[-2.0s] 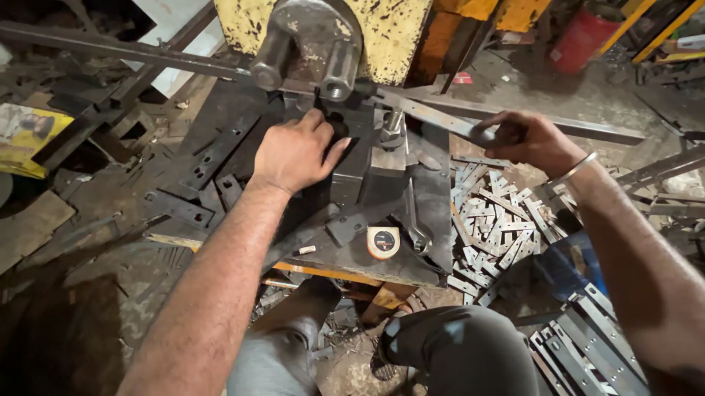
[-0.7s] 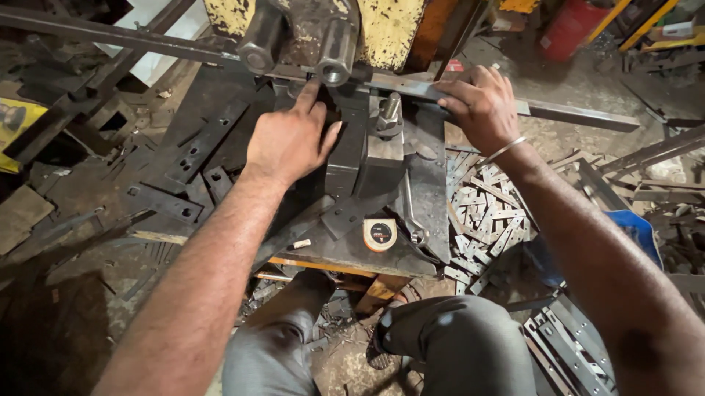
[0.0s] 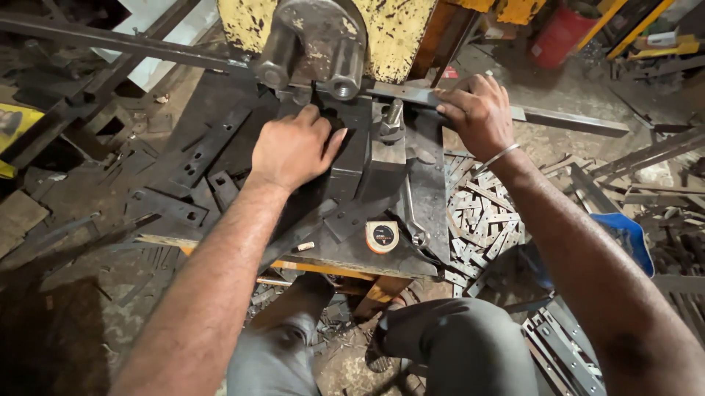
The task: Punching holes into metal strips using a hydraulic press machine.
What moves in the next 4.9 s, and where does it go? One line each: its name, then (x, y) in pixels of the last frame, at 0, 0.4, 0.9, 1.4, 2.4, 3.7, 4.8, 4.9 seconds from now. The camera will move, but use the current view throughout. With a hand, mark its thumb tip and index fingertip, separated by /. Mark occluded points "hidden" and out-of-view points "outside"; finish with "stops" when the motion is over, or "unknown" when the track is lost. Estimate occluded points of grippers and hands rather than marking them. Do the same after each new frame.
flat steel strip with holes: (427, 99) (430, 99) (484, 120) (587, 258) (386, 331) (440, 299) (487, 139) (473, 125)
left hand: (344, 133)/(317, 138) (343, 132)/(315, 136) (341, 133)/(313, 136) (297, 150)/(288, 159) (378, 305)/(387, 299) (399, 349)/(399, 331) (343, 132)/(326, 129) (342, 132)/(325, 130)
right hand: (439, 109)/(439, 94) (441, 110)/(443, 92) (498, 142)/(508, 122) (614, 285)/(639, 263) (418, 391)/(416, 368) (438, 329)/(425, 316) (504, 155)/(511, 133) (491, 146)/(495, 124)

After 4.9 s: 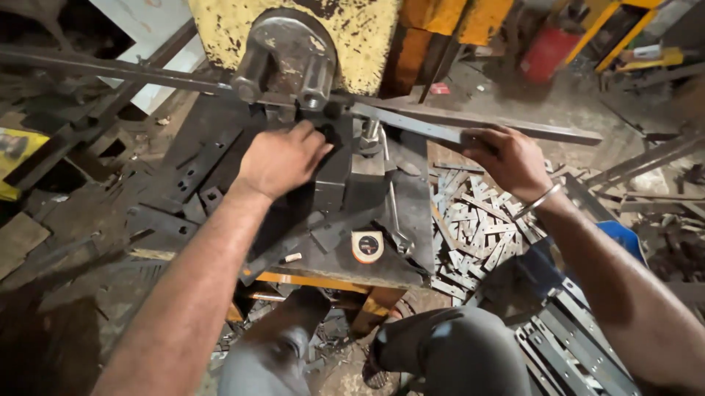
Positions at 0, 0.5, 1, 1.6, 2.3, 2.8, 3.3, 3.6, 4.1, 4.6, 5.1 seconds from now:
flat steel strip with holes: (449, 134) (416, 112) (413, 110) (408, 114) (404, 110) (406, 112) (438, 127) (452, 144) (420, 120) (407, 114) (405, 113)
left hand: (327, 146)/(312, 145) (328, 137)/(314, 131) (325, 136)/(311, 130) (324, 138)/(309, 132) (327, 142)/(302, 151) (326, 141)/(302, 149) (321, 140)/(298, 149) (323, 140)/(298, 147) (325, 141)/(300, 147) (318, 139)/(301, 137) (316, 139)/(298, 138)
right hand: (467, 153)/(470, 133) (421, 129)/(432, 107) (409, 122)/(408, 101) (407, 122)/(407, 106) (403, 119)/(402, 103) (403, 124)/(401, 100) (458, 134)/(457, 121) (468, 167)/(467, 148) (434, 136)/(435, 118) (410, 127)/(416, 108) (407, 121)/(405, 107)

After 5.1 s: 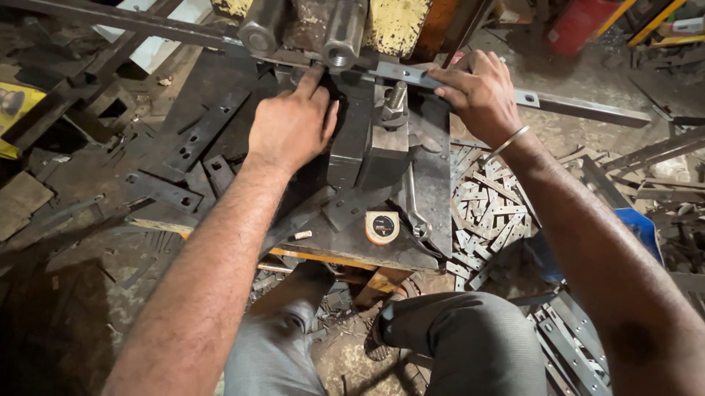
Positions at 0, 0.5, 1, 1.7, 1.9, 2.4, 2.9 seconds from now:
flat steel strip with holes: (436, 81) (438, 82) (436, 84) (428, 81) (432, 82) (436, 79) (544, 172)
left hand: (336, 107)/(316, 105) (337, 107)/(316, 103) (338, 112)/(316, 105) (338, 109)/(316, 109) (338, 109)/(316, 109) (339, 110)/(315, 113) (332, 108)/(305, 117)
right hand: (438, 91)/(436, 74) (438, 93)/(436, 74) (434, 95)/(433, 73) (433, 91)/(428, 73) (435, 90)/(431, 74) (440, 96)/(442, 66) (565, 198)/(576, 172)

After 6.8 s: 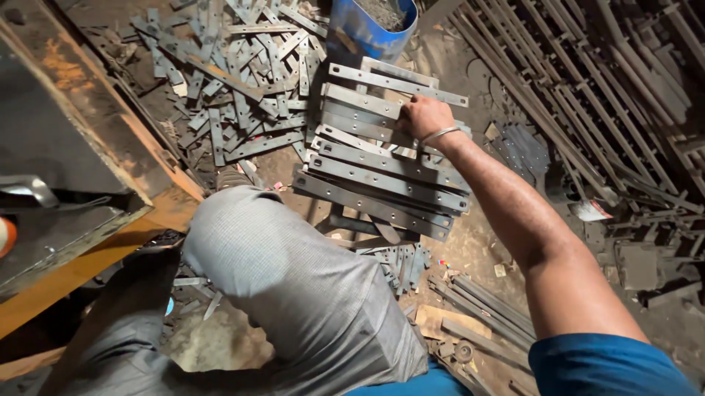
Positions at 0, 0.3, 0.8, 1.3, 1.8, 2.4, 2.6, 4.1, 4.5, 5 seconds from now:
flat steel strip with holes: (392, 111) (397, 109) (310, 95) outside outside outside outside outside outside outside
right hand: (399, 126)/(409, 117) (402, 122)/(412, 111) (328, 110)/(317, 82) (91, 66)/(47, 7) outside outside outside outside outside outside

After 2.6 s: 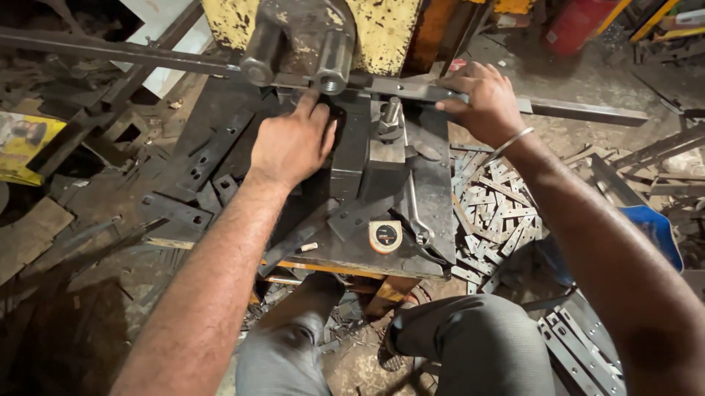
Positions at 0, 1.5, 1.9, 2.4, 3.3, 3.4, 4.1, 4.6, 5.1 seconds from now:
flat steel strip with holes: (432, 93) (425, 88) (427, 86) (477, 120) (431, 91) (427, 93) stops
left hand: (336, 125)/(319, 117) (333, 125)/(310, 129) (332, 126)/(308, 130) (329, 128)/(304, 132) (333, 129)/(312, 127) (330, 128)/(311, 128) (331, 132)/(306, 130) (334, 133)/(309, 139) (333, 131)/(307, 137)
right hand: (435, 110)/(441, 87) (431, 98)/(432, 80) (437, 102)/(436, 73) (498, 127)/(492, 107) (437, 108)/(439, 86) (439, 107)/(443, 85) (433, 105)/(435, 87) stops

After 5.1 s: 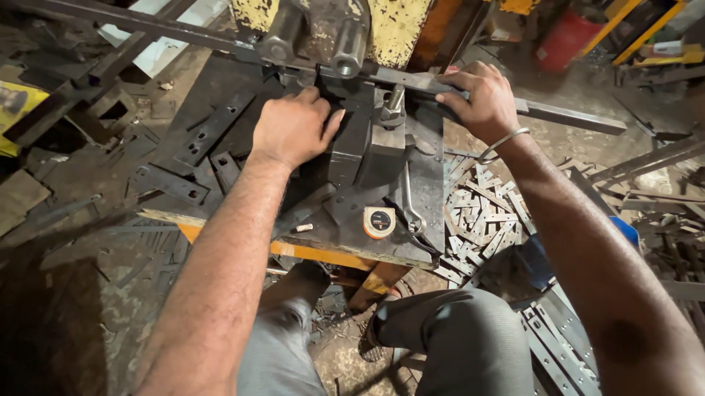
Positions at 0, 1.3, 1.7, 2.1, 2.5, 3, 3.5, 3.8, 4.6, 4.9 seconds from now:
flat steel strip with holes: (432, 86) (521, 201) (483, 218) (461, 194) (509, 127) (442, 90) (433, 89) (432, 89) (425, 84) (425, 83)
left hand: (342, 115)/(316, 117) (374, 231)/(371, 231) (405, 217)/(411, 217) (380, 170)/(396, 181) (349, 104)/(334, 102) (346, 108)/(328, 107) (342, 105)/(322, 103) (342, 105)/(321, 102) (345, 107)/(320, 114) (342, 108)/(317, 114)
right hand: (438, 98)/(443, 80) (508, 235)/(528, 216) (464, 216)/(446, 210) (490, 228)/(506, 192) (524, 147)/(529, 132) (447, 102)/(460, 89) (433, 101)/(443, 82) (432, 99)/(433, 83) (426, 91)/(425, 76) (426, 93)/(426, 75)

